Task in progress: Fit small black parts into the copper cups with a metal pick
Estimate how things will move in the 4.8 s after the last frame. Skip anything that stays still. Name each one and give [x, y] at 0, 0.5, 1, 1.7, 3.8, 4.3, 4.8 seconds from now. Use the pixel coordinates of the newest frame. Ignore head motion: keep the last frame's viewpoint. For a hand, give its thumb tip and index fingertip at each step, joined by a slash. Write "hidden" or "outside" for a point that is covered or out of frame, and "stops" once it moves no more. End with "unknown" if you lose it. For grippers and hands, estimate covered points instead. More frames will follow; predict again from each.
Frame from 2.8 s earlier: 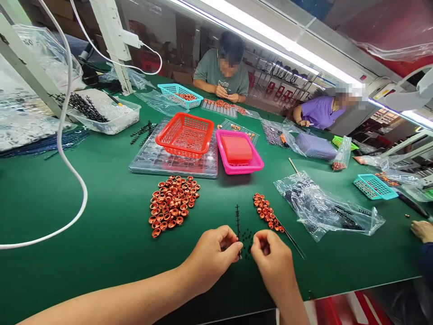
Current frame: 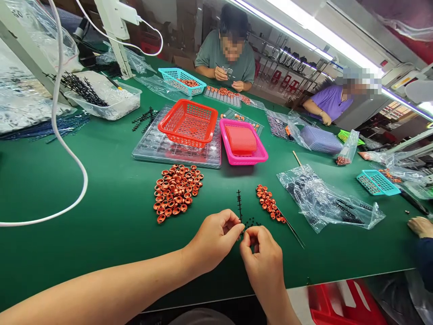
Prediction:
metal tweezers: [291, 228] [291, 228] [291, 228] [291, 228] hidden [306, 236] [303, 234]
left hand: [245, 225]/[239, 231] [244, 227]/[241, 233] [245, 228]/[241, 232] [246, 227]/[240, 232] [144, 138]/[144, 133] [210, 249]/[220, 234] [239, 222]/[247, 211]
right hand: [248, 236]/[246, 241] [266, 223]/[264, 227] [261, 220]/[260, 225] [264, 220]/[260, 222] unknown

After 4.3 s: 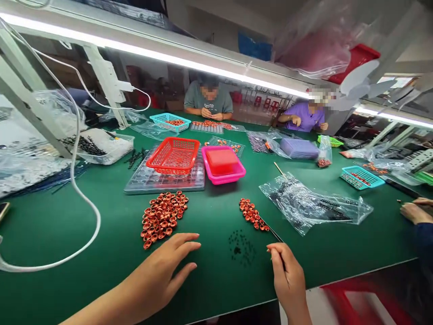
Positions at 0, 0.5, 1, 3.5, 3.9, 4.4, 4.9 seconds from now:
metal tweezers: [274, 234] [273, 233] [269, 223] [302, 240] [299, 244] [294, 241] [281, 243]
small copper cup: hidden hidden hidden hidden [234, 212] [234, 212] [222, 232]
left hand: [191, 263]/[201, 248] [222, 235]/[230, 224] [220, 235]/[229, 224] [233, 206]/[237, 199] [237, 217]/[235, 210] [234, 213]/[234, 212] [219, 237]/[225, 235]
right hand: [275, 250]/[268, 248] [279, 248]/[275, 248] [276, 233]/[273, 229] [295, 241]/[295, 239] [289, 242]/[289, 239] [284, 238]/[285, 235] [272, 242]/[268, 237]

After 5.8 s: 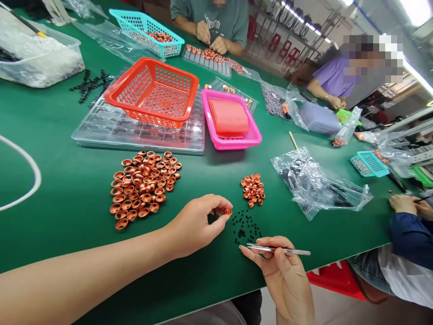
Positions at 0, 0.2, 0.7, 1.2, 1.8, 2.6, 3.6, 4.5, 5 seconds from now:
metal tweezers: [278, 249] [283, 236] [277, 218] [257, 249] [276, 256] [304, 248] [282, 237] [273, 238] [272, 238]
small copper cup: [228, 211] [229, 210] [227, 211] [222, 199] [224, 200] [238, 218] [231, 206] stops
left hand: [227, 215]/[232, 214] [228, 215]/[231, 212] [228, 213]/[231, 214] [226, 203]/[227, 199] [227, 204]/[227, 201] [238, 226]/[243, 226] [228, 211]/[235, 209] stops
right hand: [280, 249]/[273, 244] [282, 234]/[276, 230] [281, 215]/[274, 212] [258, 246]/[251, 237] [277, 251]/[272, 243] [305, 240]/[298, 233] [264, 233]/[260, 226] [252, 235]/[252, 229] [252, 235]/[250, 230]

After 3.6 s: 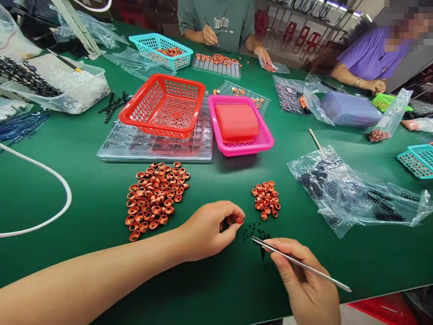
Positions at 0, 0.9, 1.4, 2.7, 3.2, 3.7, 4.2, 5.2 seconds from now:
metal tweezers: [300, 264] [289, 262] [287, 262] [286, 269] [298, 280] [312, 294] [308, 287] [296, 294]
small copper cup: [239, 220] [239, 217] [239, 218] [239, 219] [245, 242] [245, 241] [247, 247] [246, 248]
left hand: [235, 226]/[243, 224] [238, 222]/[243, 222] [237, 223]/[243, 221] [237, 225]/[243, 222] [241, 248]/[250, 249] [245, 246]/[248, 246] [242, 254]/[251, 253] [245, 255]/[256, 250]
right hand: [277, 255]/[273, 246] [264, 255]/[263, 249] [264, 255]/[261, 249] [263, 258]/[260, 251] unknown

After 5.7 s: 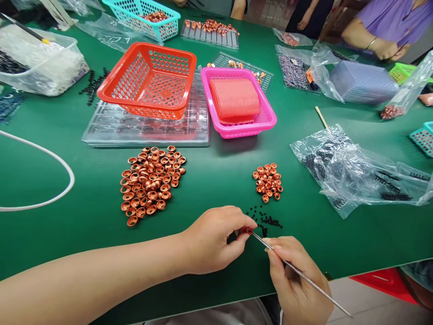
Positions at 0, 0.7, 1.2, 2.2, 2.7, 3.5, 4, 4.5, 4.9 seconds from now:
metal tweezers: [302, 274] [298, 276] [295, 279] [295, 278] [297, 278] [296, 282] [301, 279] [326, 284] [282, 288]
small copper cup: [248, 230] [248, 230] [249, 230] [249, 230] [248, 231] [248, 230] [250, 229] [251, 234] [252, 245]
left hand: [246, 234]/[259, 232] [245, 235]/[257, 232] [247, 233]/[256, 233] [247, 233]/[257, 233] [246, 232]/[254, 233] [246, 232]/[255, 234] [248, 232]/[256, 234] [249, 235]/[258, 237] [251, 248]/[261, 251]
right hand: [272, 256]/[274, 253] [270, 256]/[270, 252] [269, 258]/[270, 254] [269, 258]/[270, 254] [270, 257]/[269, 253] [269, 258]/[268, 255] [275, 258]/[276, 256] [323, 278]/[309, 267] [269, 264]/[261, 257]

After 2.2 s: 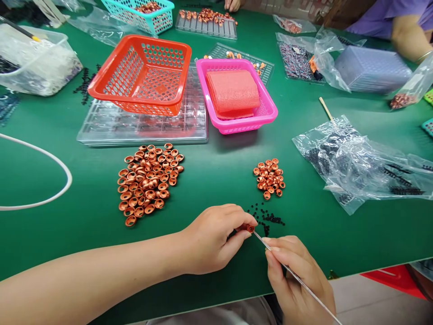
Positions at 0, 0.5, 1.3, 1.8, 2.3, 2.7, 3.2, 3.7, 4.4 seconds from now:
metal tweezers: [298, 279] [300, 279] [299, 282] [304, 280] [331, 286] [284, 289] [274, 290] [271, 289] [267, 287]
small copper cup: [250, 228] [248, 229] [248, 228] [250, 228] [251, 232] [252, 245] [254, 253] [253, 255] [252, 252]
left hand: [248, 232]/[257, 232] [246, 230]/[254, 231] [246, 230]/[256, 232] [248, 231]/[257, 233] [249, 234]/[259, 236] [251, 248]/[262, 250] [251, 257]/[263, 263] [250, 257]/[261, 262] [249, 255]/[259, 262]
right hand: [271, 257]/[271, 254] [271, 256]/[271, 253] [271, 257]/[270, 254] [277, 257]/[277, 255] [329, 280]/[313, 268] [271, 263]/[262, 257] [267, 274]/[253, 261] unknown

